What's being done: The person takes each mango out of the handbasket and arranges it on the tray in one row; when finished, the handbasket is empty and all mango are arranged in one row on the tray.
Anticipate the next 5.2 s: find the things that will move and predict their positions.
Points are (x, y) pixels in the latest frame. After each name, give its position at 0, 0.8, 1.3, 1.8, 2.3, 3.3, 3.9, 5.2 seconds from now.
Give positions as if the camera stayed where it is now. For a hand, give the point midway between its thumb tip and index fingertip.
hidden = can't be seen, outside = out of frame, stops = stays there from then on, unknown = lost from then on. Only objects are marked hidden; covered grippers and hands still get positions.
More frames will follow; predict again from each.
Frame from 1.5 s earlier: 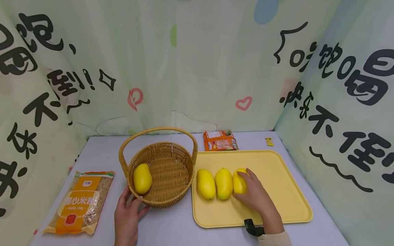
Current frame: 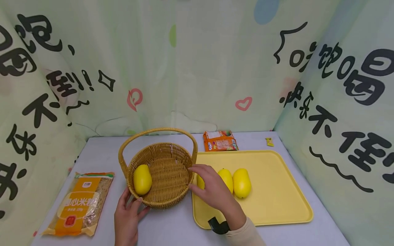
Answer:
yellow mango: (142, 180) (142, 180) (142, 180) (142, 180) (142, 179) (145, 181) (146, 183) (152, 182)
right hand: (195, 176) (163, 180) (152, 183) (147, 183) (144, 183) (147, 187) (150, 188) (153, 186)

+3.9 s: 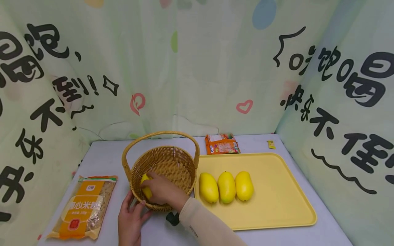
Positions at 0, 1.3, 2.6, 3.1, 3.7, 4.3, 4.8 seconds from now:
yellow mango: (148, 186) (155, 185) (180, 180) (193, 182) (207, 182) (226, 182) (242, 180)
right hand: (152, 191) (156, 188) (183, 180) (195, 182) (210, 182) (228, 180) (244, 177)

